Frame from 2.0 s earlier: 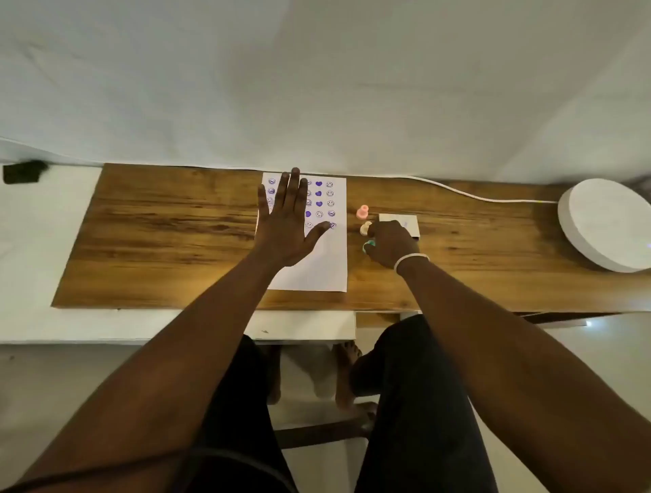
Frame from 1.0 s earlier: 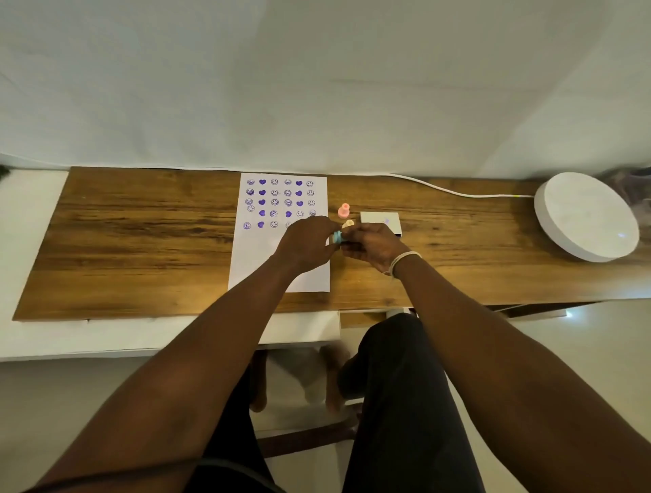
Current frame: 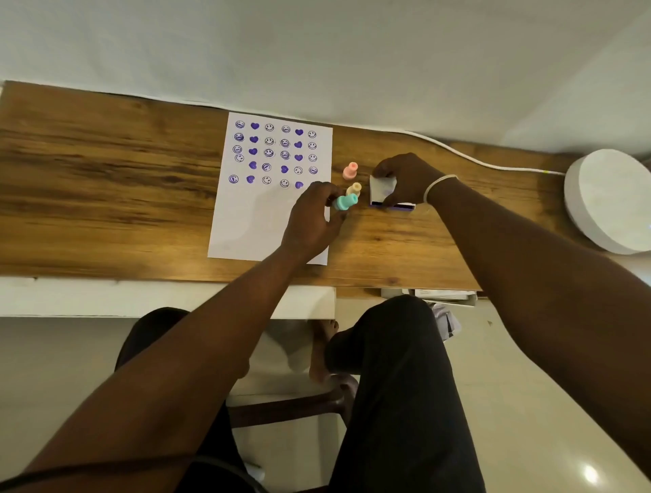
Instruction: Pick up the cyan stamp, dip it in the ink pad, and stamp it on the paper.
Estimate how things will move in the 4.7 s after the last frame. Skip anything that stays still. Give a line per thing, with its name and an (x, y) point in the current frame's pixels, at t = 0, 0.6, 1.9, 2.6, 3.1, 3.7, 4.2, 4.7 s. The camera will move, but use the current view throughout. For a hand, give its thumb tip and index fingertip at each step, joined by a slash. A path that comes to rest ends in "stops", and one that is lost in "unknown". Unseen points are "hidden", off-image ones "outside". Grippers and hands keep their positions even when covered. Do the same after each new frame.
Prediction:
cyan stamp: (347, 201) (350, 207) (387, 190) (384, 188) (224, 178) (224, 189) (224, 195) (253, 146)
white ink pad lid: (388, 190) (387, 170) stops
cyan stamp cap: hidden hidden (326, 205) (234, 177) (187, 187) (205, 197) stops
left hand: (347, 210)/(339, 196) (351, 217)/(347, 197) (333, 212)/(325, 196) (242, 183)/(229, 167) (193, 194)/(185, 182) (212, 199)/(199, 185) (208, 200)/(196, 189) (212, 201)/(198, 193)
right hand: (383, 207)/(378, 174) (382, 163)/(375, 158) (388, 191)/(394, 186) (382, 183)/(391, 183) (221, 183)/(231, 179) (228, 189)/(230, 181) (229, 192)/(229, 183) (247, 157)/(253, 156)

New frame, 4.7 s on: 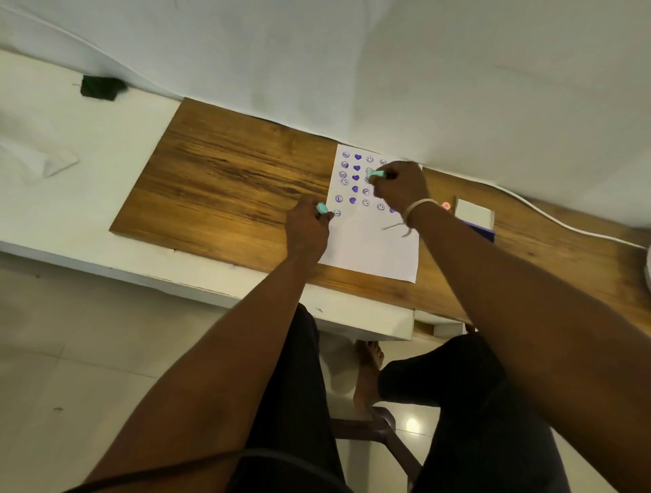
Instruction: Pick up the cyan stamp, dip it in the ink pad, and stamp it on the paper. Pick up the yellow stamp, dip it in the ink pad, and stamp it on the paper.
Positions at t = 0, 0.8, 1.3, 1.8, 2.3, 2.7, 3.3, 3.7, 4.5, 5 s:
cyan stamp: (375, 175) (421, 209) (439, 216) (451, 234) (438, 249) stops
yellow stamp: (443, 227) (443, 227) (443, 227) (443, 227) (443, 227) (446, 225) (476, 211) (491, 217) (472, 230) (381, 197)
cyan stamp cap: (321, 208) (415, 210) hidden hidden hidden hidden hidden hidden hidden hidden
left hand: (331, 213)/(319, 205) (425, 229)/(411, 209) (449, 230)/(435, 215) (424, 239)/(408, 196) (402, 269)/(387, 226) (419, 249)/(402, 210) (477, 221)/(472, 202) (465, 219)/(455, 206) (357, 219)/(348, 208) (343, 221)/(334, 212)
right hand: (367, 183)/(370, 183) (427, 210)/(422, 207) (447, 213)/(443, 217) (448, 238)/(454, 231) (452, 225)/(459, 231) (444, 227)/(452, 223) (482, 208)/(472, 212) (493, 217)/(488, 214) (469, 232)/(476, 232) (377, 201)/(380, 201)

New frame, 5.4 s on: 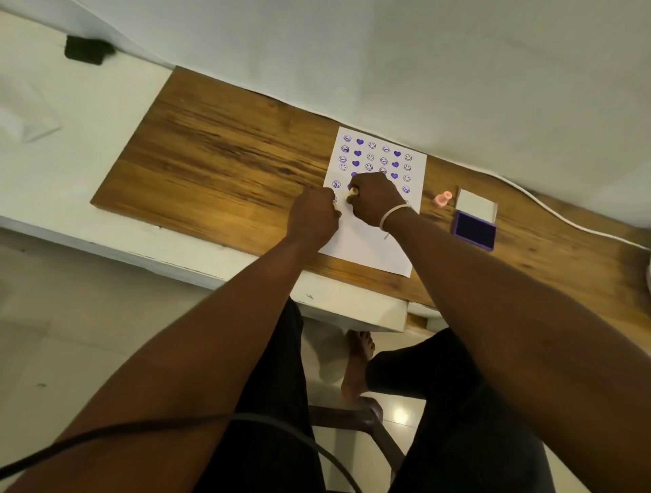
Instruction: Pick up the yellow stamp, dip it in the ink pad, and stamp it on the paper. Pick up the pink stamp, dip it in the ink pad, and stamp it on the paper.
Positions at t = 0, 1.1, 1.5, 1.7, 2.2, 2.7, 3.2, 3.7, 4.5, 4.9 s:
yellow stamp: (352, 194) (377, 175) (400, 196) (412, 198) (431, 206) (452, 216) (440, 218) stops
pink stamp: (442, 198) (442, 198) (442, 198) (442, 198) (442, 198) (442, 198) (442, 198) (444, 190) (469, 190) (477, 225)
yellow stamp cap: (336, 205) (330, 204) (377, 194) (403, 198) hidden hidden hidden hidden hidden hidden
orange-pink stamp cap: hidden hidden hidden hidden hidden hidden hidden hidden (468, 189) (387, 194)
left hand: (341, 207)/(332, 194) (335, 210)/(323, 197) (385, 214)/(375, 187) (409, 218)/(402, 185) (436, 218)/(434, 193) (388, 227)/(386, 202) (388, 220)/(385, 199) (409, 212)/(401, 190) (469, 197)/(463, 183) (397, 200)/(388, 189)
right hand: (353, 197)/(354, 194) (376, 180)/(379, 179) (399, 198)/(396, 195) (416, 200)/(411, 198) (437, 209)/(430, 209) (448, 220)/(456, 210) (436, 213)/(451, 206) (446, 185)/(451, 187) (485, 193)/(472, 189) (484, 223)/(481, 219)

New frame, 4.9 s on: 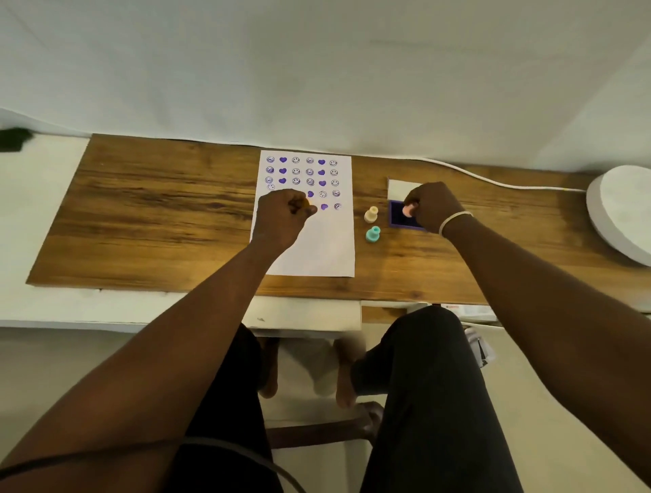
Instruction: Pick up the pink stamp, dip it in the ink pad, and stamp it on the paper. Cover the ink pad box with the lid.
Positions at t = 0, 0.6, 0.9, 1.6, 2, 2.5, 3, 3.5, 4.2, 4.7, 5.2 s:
pink stamp: (409, 210) (406, 213) (407, 184) (295, 210) (293, 217) (290, 217) (321, 178) (324, 179) (356, 185) (364, 195) (367, 195)
orange-pink stamp cap: (305, 204) (281, 210) (261, 213) (259, 229) (262, 230) (269, 239) (277, 215) (316, 178) hidden hidden hidden
left hand: (316, 208)/(307, 199) (289, 217)/(278, 207) (269, 219)/(259, 205) (265, 231)/(253, 216) (268, 232)/(255, 218) (270, 241)/(264, 232) (288, 220)/(277, 209) (319, 191)/(311, 174) (356, 192)/(352, 177) (323, 223)/(308, 204) (348, 208)/(334, 165)
right hand: (411, 207)/(409, 204) (407, 215)/(405, 210) (407, 190)/(405, 190) (294, 212)/(294, 206) (291, 219)/(292, 211) (289, 218)/(290, 208) (321, 179)/(321, 176) (325, 186)/(321, 178) (362, 184)/(353, 184) (365, 190)/(367, 187) (421, 175)/(416, 179)

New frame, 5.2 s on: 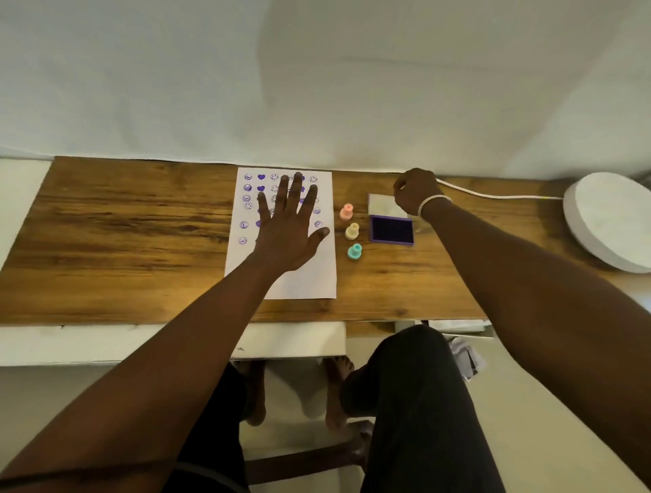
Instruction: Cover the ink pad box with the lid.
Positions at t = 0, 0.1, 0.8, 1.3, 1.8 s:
white ink pad lid: (388, 205) (388, 205) (395, 204) (395, 225) (393, 229)
left hand: (326, 227)/(311, 184) (326, 231)/(310, 190) (312, 225)/(299, 191) (307, 228)/(292, 196) (303, 229)/(288, 200)
right hand: (400, 190)/(395, 193) (412, 199)/(409, 198) (415, 202)/(415, 198) (419, 248)/(415, 231) (409, 247)/(409, 226)

